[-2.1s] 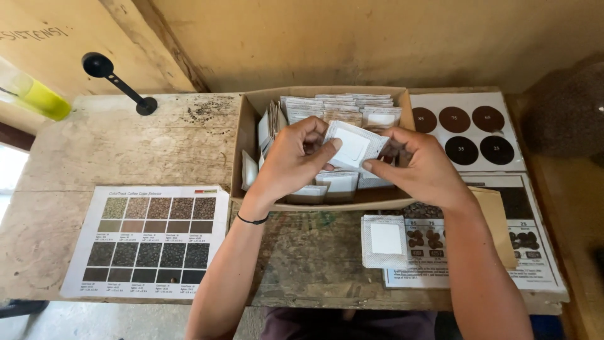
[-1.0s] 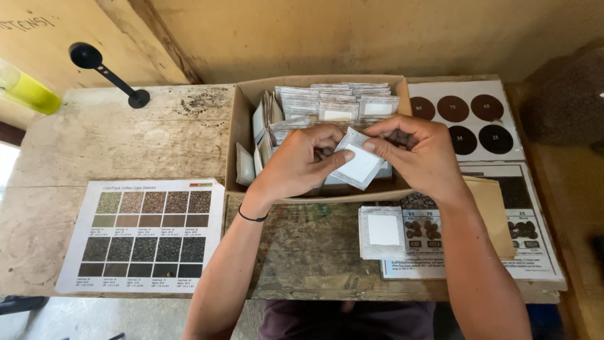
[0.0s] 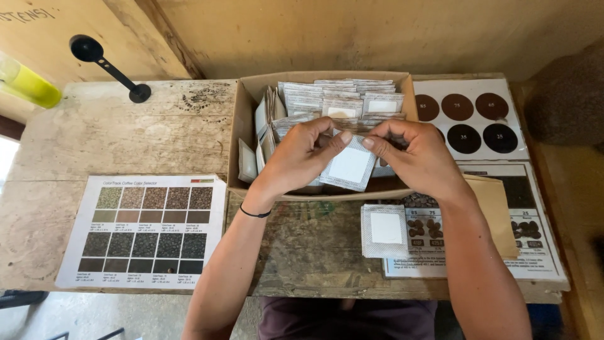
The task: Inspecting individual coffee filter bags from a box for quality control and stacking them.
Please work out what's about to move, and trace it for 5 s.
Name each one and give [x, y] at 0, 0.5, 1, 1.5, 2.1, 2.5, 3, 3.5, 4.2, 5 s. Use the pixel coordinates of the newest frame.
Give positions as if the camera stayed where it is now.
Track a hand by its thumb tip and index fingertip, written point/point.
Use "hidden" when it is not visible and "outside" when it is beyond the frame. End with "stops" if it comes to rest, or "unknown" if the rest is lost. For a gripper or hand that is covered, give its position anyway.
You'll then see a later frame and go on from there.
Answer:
white square coffee filter bag: [350, 162] [351, 163] [351, 158] [355, 148] [359, 148] [357, 140] [358, 145] [350, 135] [363, 136] [358, 143]
left hand: [347, 133]/[345, 149] [339, 131]/[339, 152] [346, 141]/[334, 161] [352, 151]/[350, 140] [344, 141]/[351, 131] [352, 144]/[348, 146] [350, 150]/[352, 144] [342, 142]/[340, 126] [335, 121]/[344, 140] [352, 149]/[336, 153]
right hand: [365, 134]/[363, 139] [364, 134]/[361, 145] [363, 138]/[362, 134] [366, 139]/[361, 115] [366, 148]/[362, 139] [375, 135]/[375, 123] [375, 128]/[376, 131] [367, 163]/[374, 98] [366, 140]/[364, 131] [378, 128]/[378, 116]

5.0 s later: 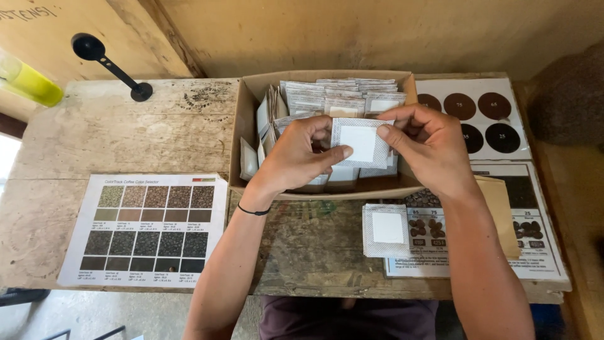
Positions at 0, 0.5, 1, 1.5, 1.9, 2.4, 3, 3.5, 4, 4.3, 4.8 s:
white square coffee filter bag: [361, 143] [356, 132] [357, 148] [353, 155] [347, 164] [355, 147] [366, 131] [358, 129] [392, 139] [404, 221] [394, 229]
left hand: [355, 149]/[339, 153] [347, 141]/[342, 123] [359, 169]/[357, 144] [346, 139]/[349, 149] [346, 134]/[344, 151] [339, 132]/[346, 128] [340, 120]/[346, 141] [354, 141]/[353, 136] [376, 161]/[371, 135] [395, 235]/[390, 220] [382, 236]/[374, 230]
right hand: [381, 128]/[381, 116] [372, 147]/[375, 104] [374, 140]/[379, 108] [360, 149]/[362, 115] [361, 145]/[358, 121] [370, 133]/[370, 116] [371, 133]/[375, 123] [364, 145]/[371, 120] [408, 146]/[408, 134] [427, 225]/[425, 225] [410, 234]/[416, 228]

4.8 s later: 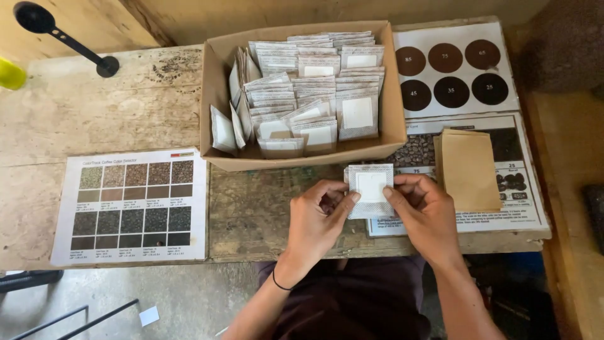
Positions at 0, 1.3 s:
left hand: [356, 195]/[349, 189] [334, 192]/[338, 180]

